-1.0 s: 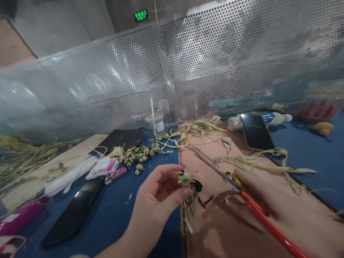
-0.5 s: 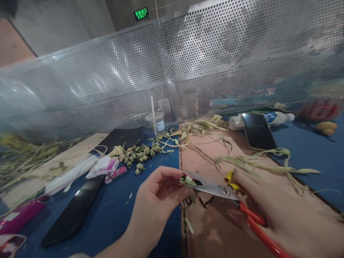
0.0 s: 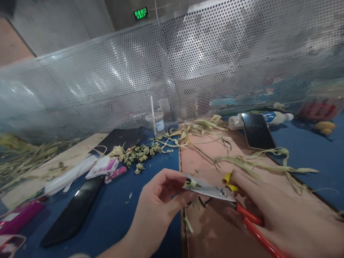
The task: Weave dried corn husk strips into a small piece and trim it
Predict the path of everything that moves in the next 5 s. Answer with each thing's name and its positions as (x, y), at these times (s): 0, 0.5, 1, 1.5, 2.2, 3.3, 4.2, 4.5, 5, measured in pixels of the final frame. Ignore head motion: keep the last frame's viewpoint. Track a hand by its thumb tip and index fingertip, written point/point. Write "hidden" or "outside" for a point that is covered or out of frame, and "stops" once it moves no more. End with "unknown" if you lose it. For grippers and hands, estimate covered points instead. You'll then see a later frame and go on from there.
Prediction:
red and yellow handled scissors: (228, 195) (227, 195) (227, 194) (228, 194) (228, 194) (227, 196) (231, 178) (233, 173) (227, 182)
small woven corn husk piece: (190, 184) (190, 185) (190, 187) (190, 186) (189, 186) (189, 189) (186, 176) stops
left hand: (194, 193)/(186, 184) (198, 197)/(186, 188) (197, 196)/(185, 187) (197, 194)/(185, 186) (197, 195)/(185, 185) (198, 196)/(187, 188) (190, 184)/(185, 177) stops
right hand: (238, 206)/(231, 192) (237, 206)/(235, 197) (236, 203)/(243, 199) (237, 205)/(238, 196) (239, 203)/(240, 204) (239, 201)/(245, 199) unknown

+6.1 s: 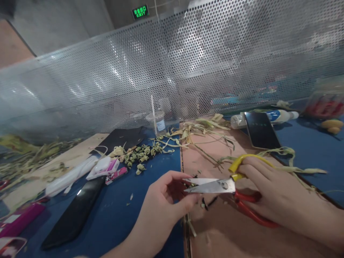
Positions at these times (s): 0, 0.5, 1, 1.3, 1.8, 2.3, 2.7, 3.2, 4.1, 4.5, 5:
red and yellow handled scissors: (229, 186) (229, 181) (229, 185) (230, 186) (230, 187) (231, 186) (230, 186) (233, 179) (231, 177) (231, 178) (230, 180)
left hand: (199, 194)/(192, 182) (198, 195)/(191, 183) (198, 197)/(192, 186) (201, 197)/(194, 186) (198, 198)/(192, 187) (196, 197)/(192, 186) (196, 197)/(191, 184) (194, 193)/(189, 182) (194, 192)/(184, 176) (197, 194)/(188, 181) (201, 199)/(195, 191)
right hand: (239, 185)/(237, 178) (241, 179)/(239, 176) (238, 183)/(238, 178) (240, 181)/(241, 181) (239, 185)/(241, 181) (239, 188)/(240, 179) (239, 186)/(240, 180) (243, 182)/(238, 173) (239, 174)/(239, 169) (240, 174)/(240, 170) (239, 176)/(239, 173)

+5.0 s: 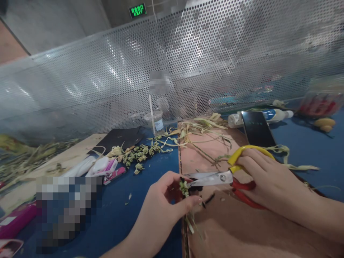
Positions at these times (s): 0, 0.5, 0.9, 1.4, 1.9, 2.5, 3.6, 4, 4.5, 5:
red and yellow handled scissors: (227, 178) (226, 180) (225, 182) (224, 186) (224, 187) (224, 188) (224, 188) (225, 186) (227, 175) (225, 169)
small woven corn husk piece: (184, 188) (186, 192) (189, 196) (193, 200) (195, 203) (196, 203) (197, 205) (196, 205) (190, 196) (190, 188)
left hand: (199, 197)/(193, 189) (201, 201)/(194, 194) (207, 206)/(202, 197) (208, 210)/(201, 201) (210, 211)/(201, 204) (208, 212)/(202, 204) (210, 215)/(202, 207) (211, 215)/(205, 202) (207, 209)/(195, 185) (202, 200)/(196, 183)
right hand: (236, 174)/(236, 170) (234, 176)/(234, 172) (232, 178)/(234, 175) (232, 181)/(232, 176) (230, 181)/(232, 178) (231, 182)/(233, 179) (232, 181)/(234, 180) (233, 182)/(234, 178) (233, 180)/(232, 172) (234, 177)/(231, 171)

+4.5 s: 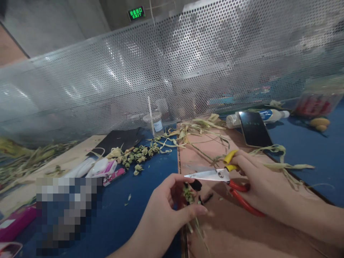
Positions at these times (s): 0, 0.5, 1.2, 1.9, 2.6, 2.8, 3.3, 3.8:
small woven corn husk piece: (189, 196) (189, 187) (188, 179) (185, 177) (183, 175) (183, 175) (185, 176) (185, 178)
left hand: (205, 208)/(194, 185) (200, 199)/(194, 183) (192, 188)/(189, 178) (187, 180)/(189, 172) (185, 179)/(179, 176) (186, 178)/(177, 175) (187, 180)/(178, 176) (188, 180)/(180, 176)

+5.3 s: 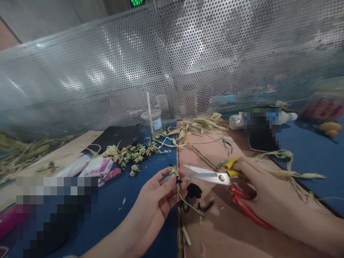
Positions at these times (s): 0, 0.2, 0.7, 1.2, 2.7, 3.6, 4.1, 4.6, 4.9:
red and yellow handled scissors: (225, 179) (224, 183) (224, 188) (224, 188) (223, 188) (223, 189) (222, 192) stops
small woven corn husk piece: (174, 172) (170, 170) (165, 166) (168, 171) (170, 175) stops
left hand: (177, 178)/(177, 170) (170, 175)/(172, 169) (166, 172)/(168, 164) (171, 178)/(170, 164) (174, 181)/(173, 166) (174, 181)/(173, 168) (175, 182)/(173, 169) stops
right hand: (236, 185)/(232, 177) (234, 184)/(232, 180) (238, 189)/(234, 184) (240, 190)/(233, 184) (236, 188)/(233, 182) (244, 190)/(235, 186) (240, 191)/(236, 188) stops

